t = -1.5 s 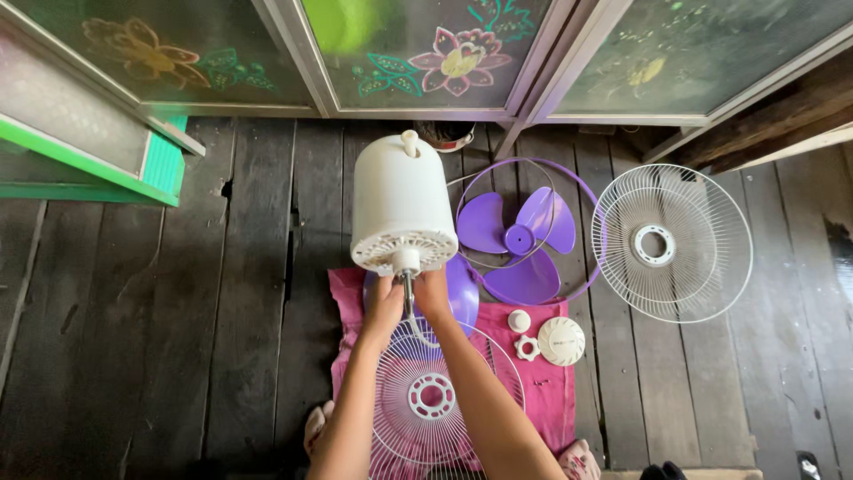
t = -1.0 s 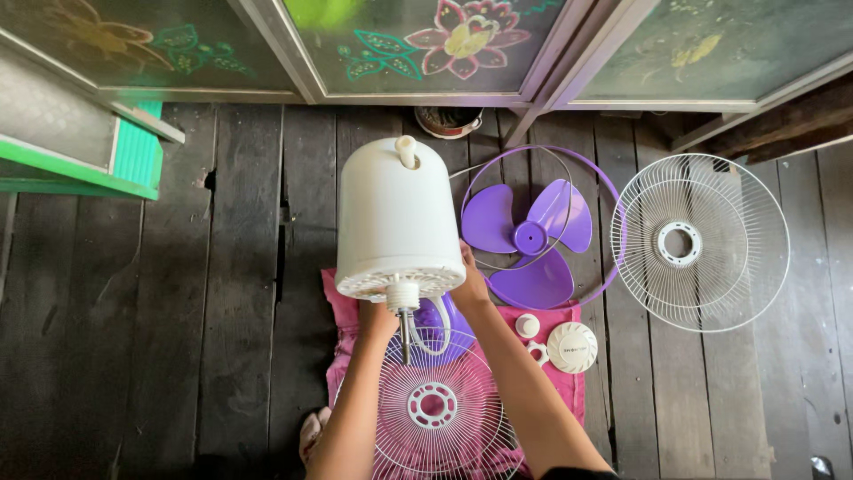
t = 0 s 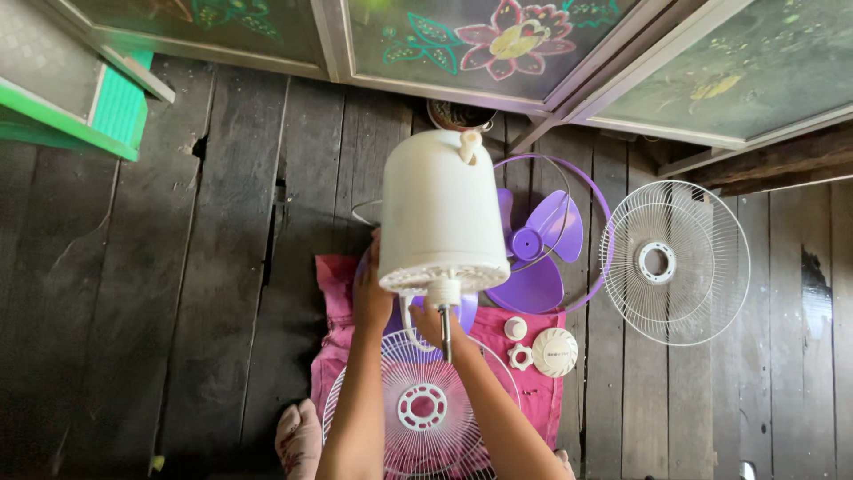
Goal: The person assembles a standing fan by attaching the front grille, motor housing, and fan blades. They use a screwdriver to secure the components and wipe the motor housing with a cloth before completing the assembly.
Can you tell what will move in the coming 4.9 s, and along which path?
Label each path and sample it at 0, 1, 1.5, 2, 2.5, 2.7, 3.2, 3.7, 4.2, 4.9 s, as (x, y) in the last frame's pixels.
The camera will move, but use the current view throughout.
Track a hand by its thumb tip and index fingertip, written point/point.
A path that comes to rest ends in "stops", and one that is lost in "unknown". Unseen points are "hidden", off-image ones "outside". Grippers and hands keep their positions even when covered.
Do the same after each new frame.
white wire rear fan grille: (421, 407) (445, 440) (500, 456) (515, 423) (473, 377) (471, 383) (467, 318) (474, 326) (463, 320) (453, 279)
small peach wiping cloth: (427, 305) (425, 295) (310, 324) (254, 375) stops
white fan motor on purple stand: (441, 217) (470, 239) stops
left hand: (398, 276)/(384, 248) (427, 307)/(417, 295) (318, 332)/(302, 338) (243, 311)/(343, 304) (256, 334)/(293, 302) (236, 331)/(276, 294) (246, 319)/(283, 285) (264, 332)/(298, 303) (263, 331)/(296, 300) (263, 304)/(293, 272)
right hand: (414, 309)/(422, 304) (495, 372)/(484, 359) (610, 401)/(611, 379) (685, 383)/(677, 357) (668, 328)/(665, 297) (677, 341)/(732, 306) (451, 359)/(495, 316) (455, 353)/(493, 323) (456, 348)/(488, 315) (452, 321)/(476, 283)

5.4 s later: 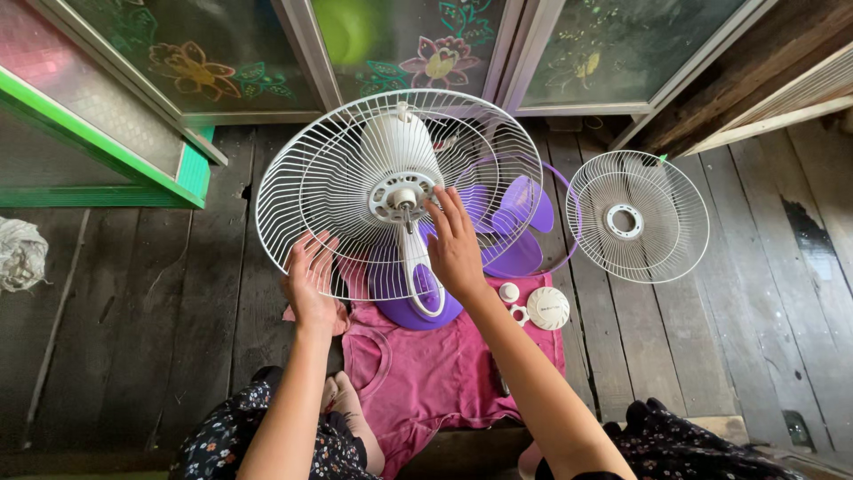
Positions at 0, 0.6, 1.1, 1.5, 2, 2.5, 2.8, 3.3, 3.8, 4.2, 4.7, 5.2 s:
left hand: (295, 244)/(311, 231) (300, 242)/(313, 232) (301, 243)/(317, 233) (302, 241)/(317, 231) (322, 234)/(321, 230) (322, 236)/(322, 231) (322, 236)/(321, 232) (323, 237)/(320, 233) (320, 245)/(273, 243) (395, 244)/(397, 213) (405, 207)/(413, 189) (399, 208)/(405, 182)
right hand: (433, 237)/(426, 200) (416, 246)/(420, 200) (423, 258)/(413, 214) (422, 257)/(413, 213) (423, 257)/(413, 213) (394, 225)/(421, 181) (395, 215)/(413, 174) (404, 214)/(409, 174) (415, 220)/(410, 175) (416, 215)/(415, 172) (416, 217)/(427, 188) (413, 218)/(425, 176)

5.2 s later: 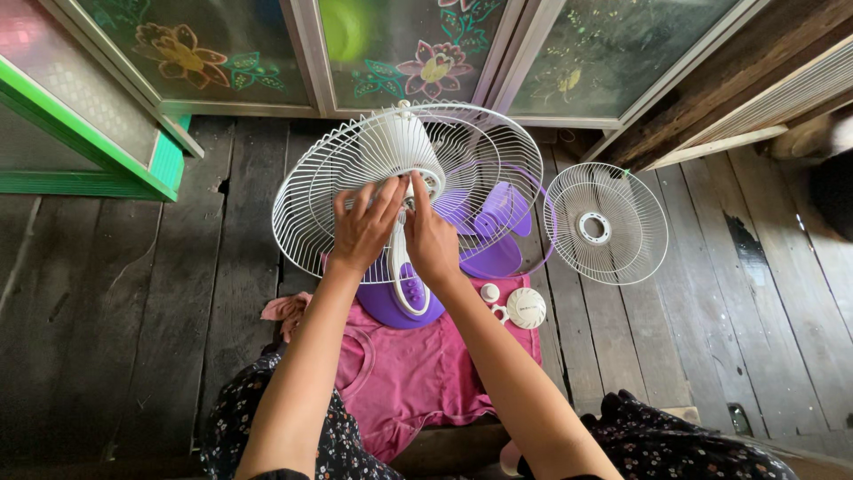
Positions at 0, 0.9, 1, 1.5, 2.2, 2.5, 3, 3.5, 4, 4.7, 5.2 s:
white wire rear fan grille: (409, 188) (406, 187) (405, 189) (404, 187) (398, 181) (400, 179) (400, 181) (398, 184) (398, 187) (395, 193) (394, 203)
left hand: (393, 203)/(402, 177) (400, 207)/(401, 186) (397, 203)/(400, 188) (399, 206)/(404, 184) (398, 201)/(402, 181) (397, 199)/(402, 177) (390, 183)/(402, 153) (400, 208)/(406, 179) (399, 204)/(399, 191) (395, 215)/(393, 209) (387, 228)/(396, 212)
right hand: (407, 213)/(421, 173) (404, 215)/(414, 170) (404, 215)/(415, 169) (416, 263)/(421, 230) (407, 219)/(416, 204) (416, 215)/(420, 204) (409, 281)/(396, 248) (412, 289)/(395, 255) (423, 303)/(414, 271) (509, 339)/(519, 317) (505, 323)/(504, 303)

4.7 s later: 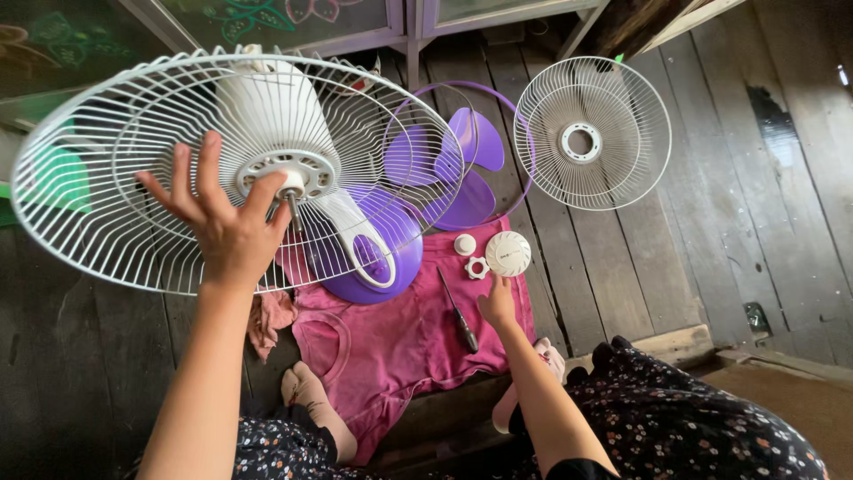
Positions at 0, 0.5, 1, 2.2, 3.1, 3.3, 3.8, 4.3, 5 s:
white wire rear fan grille: (273, 175) (280, 186) (267, 186) (268, 182) (256, 188) (262, 187) (262, 192) (255, 190) (253, 188)
white lobed plastic lock nut: (477, 268) (477, 268) (468, 276) (304, 187) (293, 181) (297, 183) (300, 181) (311, 173) (306, 170)
left hand: (284, 201)/(272, 197) (282, 218)/(280, 200) (287, 209)/(279, 199) (251, 203)/(262, 175) (84, 201)/(81, 181) (80, 198)/(97, 183) stops
right hand: (482, 295)/(492, 269) (478, 276)/(475, 255) (463, 286)/(471, 265) (288, 222)/(275, 184) (283, 214)/(267, 180) (278, 213)/(277, 176) (296, 217)/(287, 177) (318, 224)/(308, 205) (342, 227)/(304, 197)

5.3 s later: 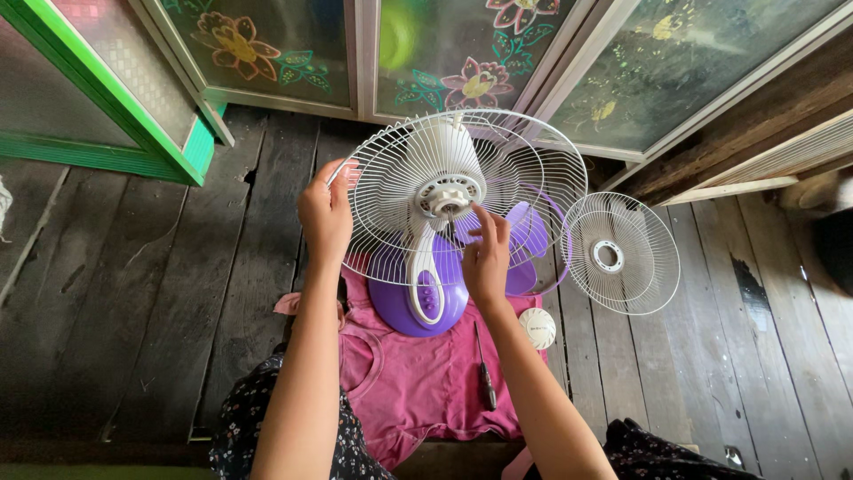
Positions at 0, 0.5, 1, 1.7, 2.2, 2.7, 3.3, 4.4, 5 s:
left hand: (345, 167)/(352, 162) (345, 168)/(352, 163) (346, 168)/(351, 163) (346, 167)/(352, 162) (344, 167)/(351, 162) (344, 169)/(349, 161) (345, 175)/(352, 165) (352, 175)/(351, 167) (344, 191)/(342, 195)
right hand: (478, 246)/(472, 210) (478, 246)/(473, 212) (477, 243)/(471, 210) (474, 236)/(469, 199) (442, 219)/(457, 186) (435, 212)/(462, 190) (436, 211)/(463, 193) (434, 216)/(465, 194) (554, 227)/(589, 213)

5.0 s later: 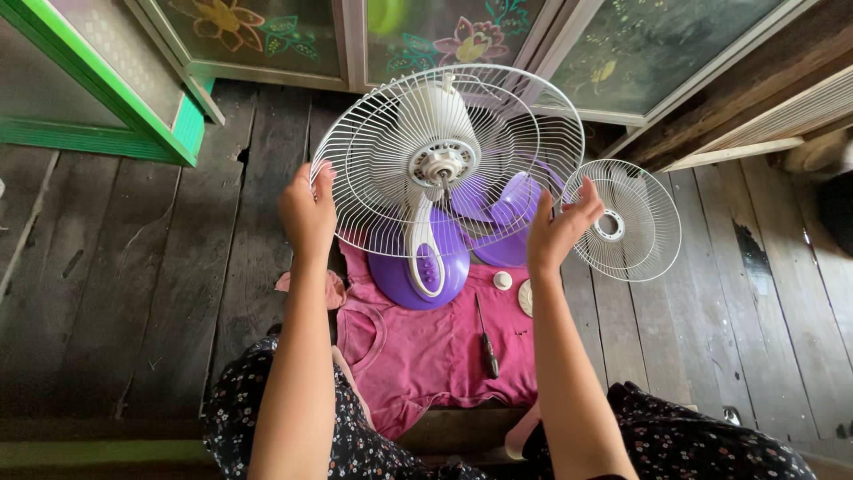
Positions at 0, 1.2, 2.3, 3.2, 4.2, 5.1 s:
white wire rear fan grille: (444, 163) (444, 166) (441, 167) (436, 178) stops
white lobed plastic lock nut: (443, 167) (443, 167) (435, 173) (440, 184) stops
left hand: (327, 167)/(326, 172) (331, 166)/(312, 148) (316, 166)/(322, 148) (351, 264)/(334, 253) (457, 344)/(458, 337) (451, 357)/(449, 351)
right hand: (545, 195)/(580, 178) (508, 203)/(526, 178) (418, 180)/(436, 160) (515, 334)/(519, 315) (524, 347)/(519, 337) (529, 293)/(527, 288)

